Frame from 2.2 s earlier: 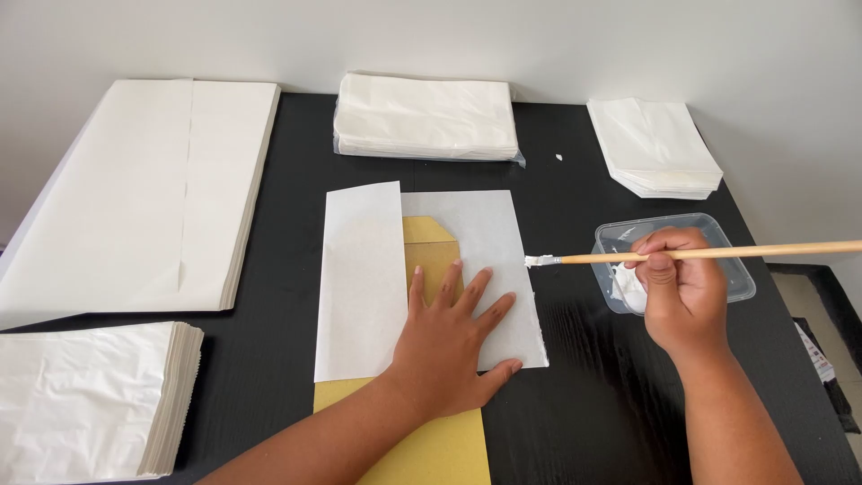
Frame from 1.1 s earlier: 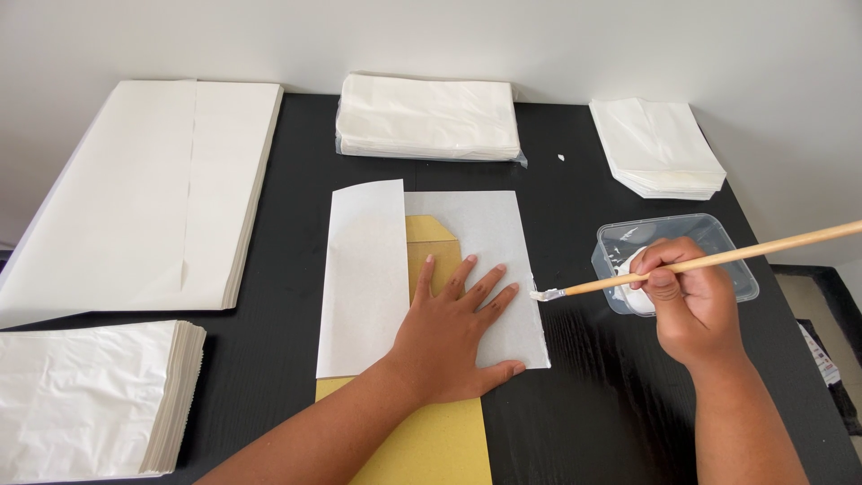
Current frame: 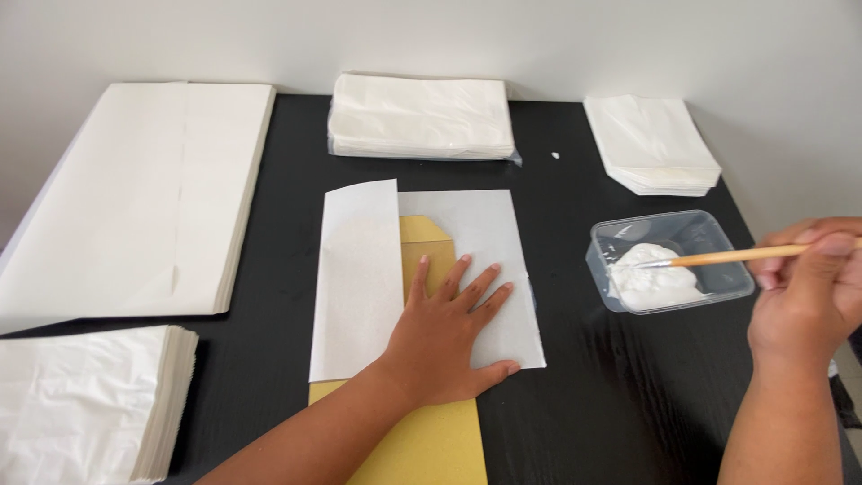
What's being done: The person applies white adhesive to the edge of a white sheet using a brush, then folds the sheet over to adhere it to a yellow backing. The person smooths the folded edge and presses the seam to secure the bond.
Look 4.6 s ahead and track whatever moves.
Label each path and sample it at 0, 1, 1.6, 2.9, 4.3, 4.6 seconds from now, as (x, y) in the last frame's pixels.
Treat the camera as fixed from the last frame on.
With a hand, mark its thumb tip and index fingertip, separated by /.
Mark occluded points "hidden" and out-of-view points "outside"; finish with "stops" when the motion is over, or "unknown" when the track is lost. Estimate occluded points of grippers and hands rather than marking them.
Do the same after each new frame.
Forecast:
long wooden glue brush: (788, 251) (820, 234) (805, 228) (760, 240) (776, 239) (735, 236)
right hand: (840, 233)/(805, 247) (823, 211)/(803, 231) (781, 211)/(767, 230) (793, 209)/(776, 225) (799, 208)/(785, 244) (780, 208)/(766, 230)

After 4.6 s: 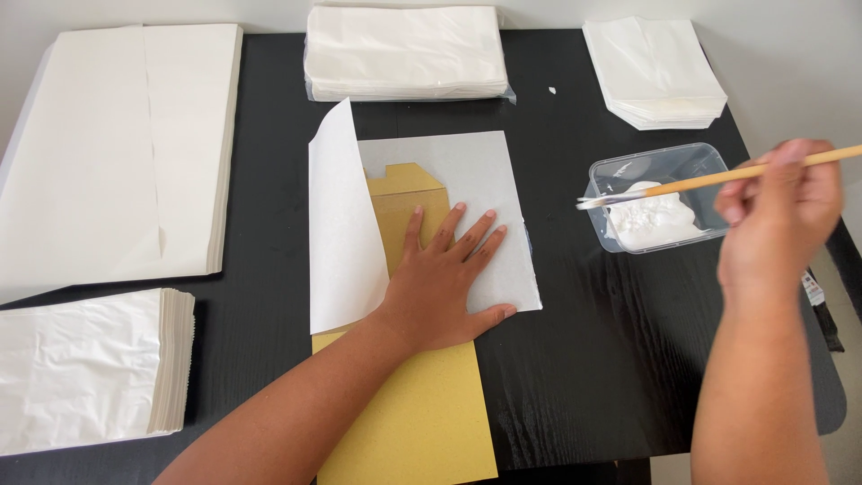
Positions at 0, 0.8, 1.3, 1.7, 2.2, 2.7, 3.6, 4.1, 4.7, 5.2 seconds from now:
long wooden glue brush: (743, 172) (684, 162) (683, 162) (683, 165) (677, 169) (671, 178) (673, 191) (688, 175) (670, 170) (669, 173)
right hand: (795, 140)/(777, 165) (629, 157)/(635, 170) (636, 154)/(638, 168) (641, 157)/(642, 172) (637, 165)/(635, 171) (626, 175)/(622, 180) (622, 192)/(616, 198) (634, 170)/(628, 177) (607, 163)/(604, 166) (605, 167)/(599, 171)

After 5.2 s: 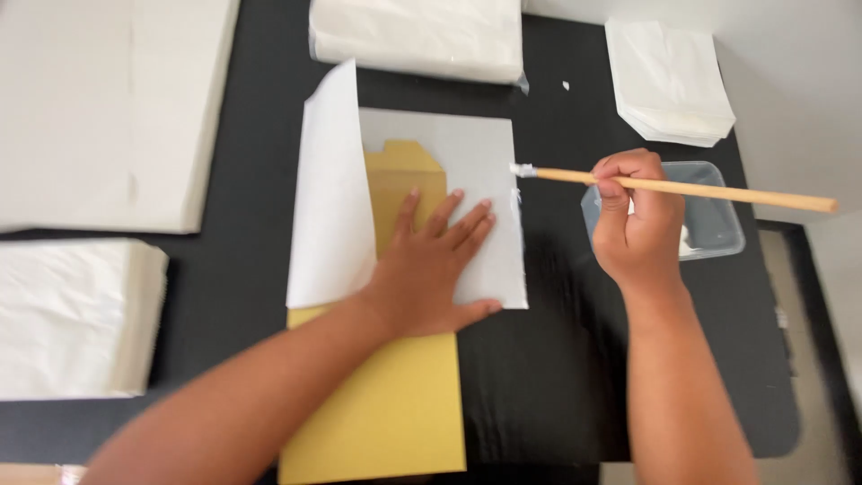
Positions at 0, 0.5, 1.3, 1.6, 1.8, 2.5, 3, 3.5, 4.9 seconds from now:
long wooden glue brush: (673, 187) (664, 188) (693, 184) (662, 192) (670, 182) (652, 192) (623, 186) (610, 183) (635, 203)
left hand: (496, 306)/(490, 219) (495, 303)/(488, 213) (495, 302)/(490, 212) (487, 302)/(482, 218) (499, 301)/(488, 217) (495, 302)/(488, 213) (499, 306)/(492, 217) (494, 303)/(490, 215) (434, 211)/(421, 150)
right hand: (611, 172)/(603, 175) (604, 178)/(596, 180) (628, 173)/(617, 174) (609, 176)/(604, 177) (613, 172)/(604, 179) (600, 172)/(594, 169) (583, 167)/(571, 167) (572, 162)/(565, 154) (585, 170)/(583, 159)

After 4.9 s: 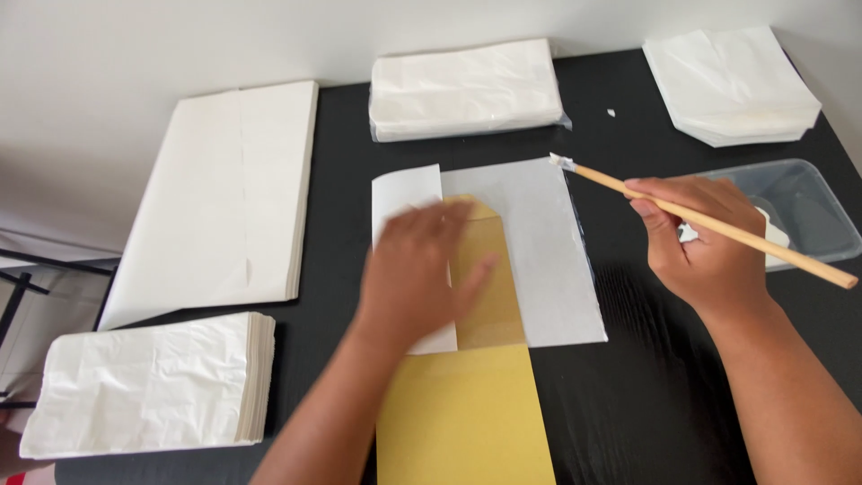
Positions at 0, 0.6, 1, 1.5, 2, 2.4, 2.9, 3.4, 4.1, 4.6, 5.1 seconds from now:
long wooden glue brush: (702, 220) (694, 216) (716, 204) (693, 204) (673, 211) (666, 210) (683, 207) (719, 214) (726, 210) (730, 207) (743, 202)
left hand: (490, 258)/(470, 206) (496, 241)/(473, 181) (554, 250)/(539, 189) stops
right hand: (638, 196)/(632, 185) (638, 197)/(632, 190) (663, 189)/(652, 190) (632, 189)/(625, 182) (633, 190)/(619, 180) (623, 192)/(616, 184) (637, 189)/(627, 181) (653, 192)/(638, 188) (656, 194)/(639, 193) (649, 196)/(637, 195) (692, 203)/(671, 215)

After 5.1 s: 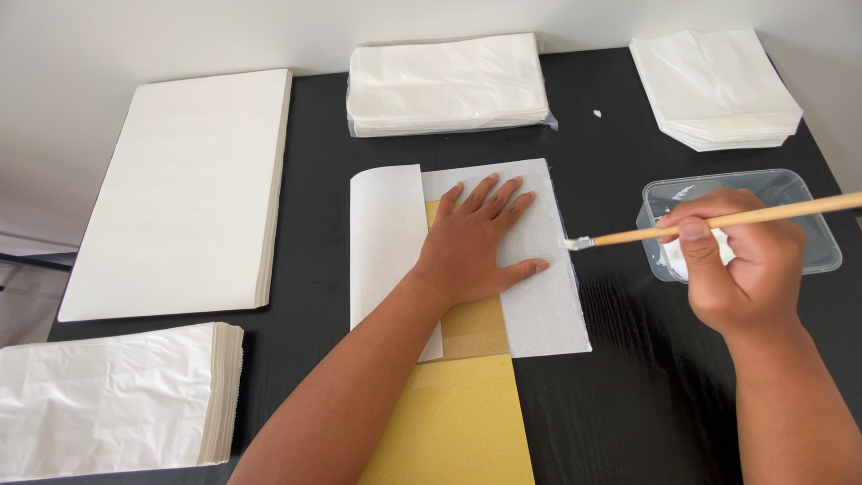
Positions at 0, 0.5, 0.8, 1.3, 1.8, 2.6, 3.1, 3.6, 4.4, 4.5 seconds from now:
long wooden glue brush: (738, 218) (743, 220) (747, 224) (762, 230) (752, 243) hidden hidden outside outside outside
right hand: (686, 217)/(663, 227) (693, 219)/(664, 229) (716, 222)/(686, 234) (712, 240)/(683, 254) (701, 264)/(673, 280) unknown

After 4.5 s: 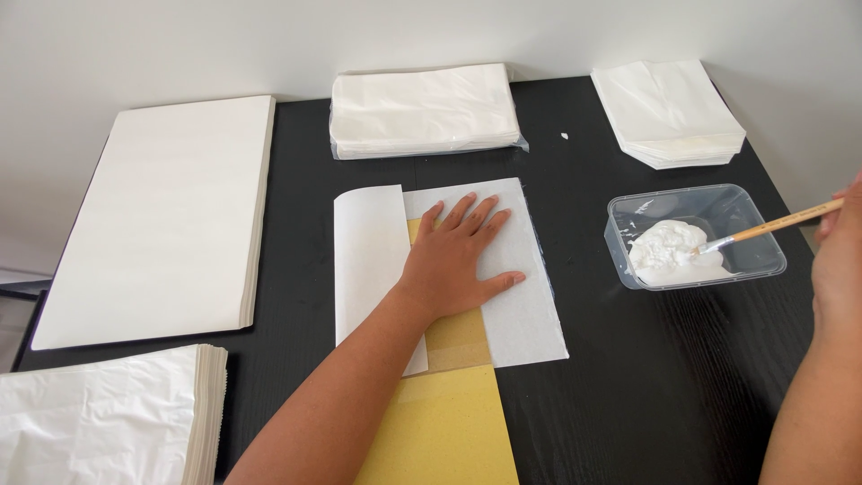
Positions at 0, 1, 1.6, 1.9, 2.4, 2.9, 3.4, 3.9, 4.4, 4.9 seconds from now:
long wooden glue brush: (813, 212) (804, 208) (802, 202) (813, 205) (837, 198) (821, 197) (805, 196) (794, 198) (696, 154) (669, 186)
right hand: (861, 184)/(833, 202) (846, 173)/(811, 205) (846, 191)/(822, 200) (861, 184)/(838, 196) outside/(841, 193) (861, 182)/(842, 190) outside/(825, 194) (848, 166)/(809, 195) (636, 145)/(630, 163) (609, 173)/(609, 178)

